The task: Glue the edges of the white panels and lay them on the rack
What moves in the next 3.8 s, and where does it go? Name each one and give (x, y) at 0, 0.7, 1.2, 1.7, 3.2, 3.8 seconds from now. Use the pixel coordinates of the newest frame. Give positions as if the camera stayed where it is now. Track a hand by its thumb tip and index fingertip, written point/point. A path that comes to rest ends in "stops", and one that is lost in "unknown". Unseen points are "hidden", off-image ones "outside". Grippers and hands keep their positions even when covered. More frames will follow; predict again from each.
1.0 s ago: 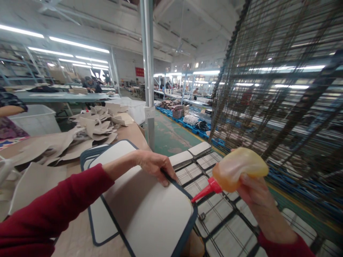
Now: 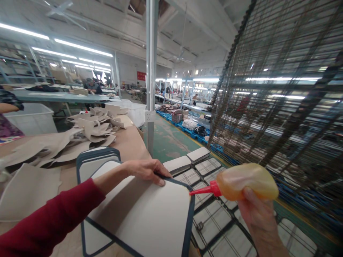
glue squeeze bottle with red nozzle: (242, 183) (240, 192) (238, 196) (239, 198) (242, 199) (235, 198)
white panel with dark blue edging: (144, 211) (136, 215) (135, 214) (135, 210) (136, 205) (144, 206)
left hand: (166, 188)/(173, 190) (163, 184)/(170, 187) (160, 183)/(169, 184) (160, 179)/(167, 181) (156, 170)/(161, 168) (158, 170)/(162, 167)
right hand: (243, 185)/(247, 177) (239, 192)/(244, 176) (236, 195)/(240, 174) (237, 197)/(237, 174) (237, 201)/(245, 193) (228, 198)/(244, 193)

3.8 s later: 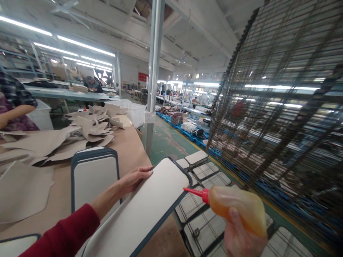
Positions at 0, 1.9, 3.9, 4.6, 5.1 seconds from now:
glue squeeze bottle with red nozzle: (235, 206) (249, 192) hidden (222, 198) (222, 200)
white panel with dark blue edging: (140, 211) (147, 207) (147, 215) (152, 206) (153, 200)
left hand: (156, 174)/(161, 170) (155, 174)/(160, 168) (156, 167)/(154, 169) (157, 161)/(158, 164) (155, 158)/(157, 160)
right hand: (227, 206)/(244, 201) (244, 192)/(258, 186) unknown

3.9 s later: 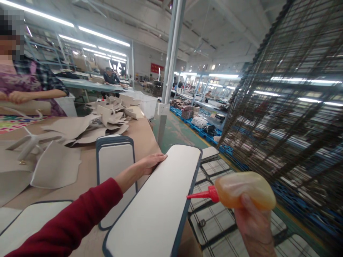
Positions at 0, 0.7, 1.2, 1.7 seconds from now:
white panel with dark blue edging: (161, 200) (165, 193) (166, 187) (167, 182)
left hand: (170, 157)/(168, 160) (171, 152)/(171, 155) (169, 149)/(171, 151) (167, 147)/(171, 149)

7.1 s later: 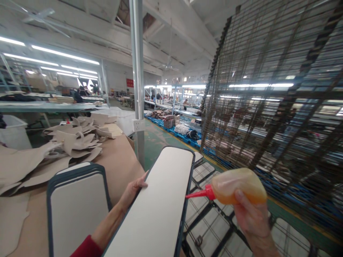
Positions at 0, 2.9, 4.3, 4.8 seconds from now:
glue squeeze bottle with red nozzle: (235, 187) hidden (251, 184) (251, 190)
white panel with dark blue edging: (159, 203) (164, 206) (152, 227) (149, 227)
left hand: (148, 186)/(157, 168) (173, 186)/(176, 184) (163, 198)/(172, 198) (161, 198)/(171, 197)

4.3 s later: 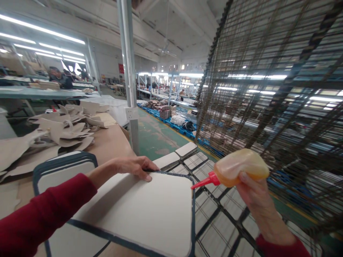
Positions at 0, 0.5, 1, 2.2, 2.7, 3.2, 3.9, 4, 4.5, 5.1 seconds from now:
glue squeeze bottle with red nozzle: (238, 168) (237, 174) (240, 181) hidden hidden (246, 194) (241, 190) (240, 189) (233, 184) (227, 183)
white panel with dark blue edging: (142, 208) (139, 209) (134, 209) (129, 204) (130, 201) (132, 201) (139, 202) (139, 202) (143, 199) (147, 198)
left hand: (153, 183)/(163, 183) (151, 183)/(162, 182) (148, 182)/(160, 183) (143, 181)/(156, 181) (143, 177)/(153, 177) (145, 177)/(155, 174) (147, 177)/(156, 175) (147, 178)/(156, 175) (147, 177)/(155, 175) (150, 175)/(158, 173)
right hand: (239, 170)/(242, 164) (237, 176)/(242, 163) (240, 183)/(240, 164) unknown

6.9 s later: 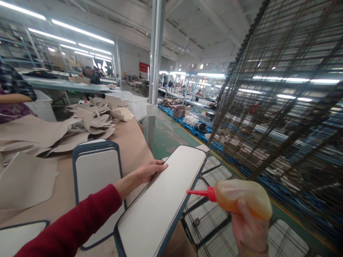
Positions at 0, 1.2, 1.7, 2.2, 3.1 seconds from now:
glue squeeze bottle with red nozzle: (240, 198) (226, 205) (212, 217) (258, 175) (245, 177)
white panel with dark blue edging: (163, 194) (165, 188) (163, 180) (163, 182) (169, 185)
left hand: (172, 167)/(172, 170) (169, 161)/(166, 163) (167, 155)/(162, 157) (168, 158)/(168, 160) (175, 161)/(172, 160)
right hand: (239, 196)/(246, 185) (224, 204)/(231, 191) (212, 223)/(216, 212) (256, 172)/(265, 169) (240, 181)/(250, 172)

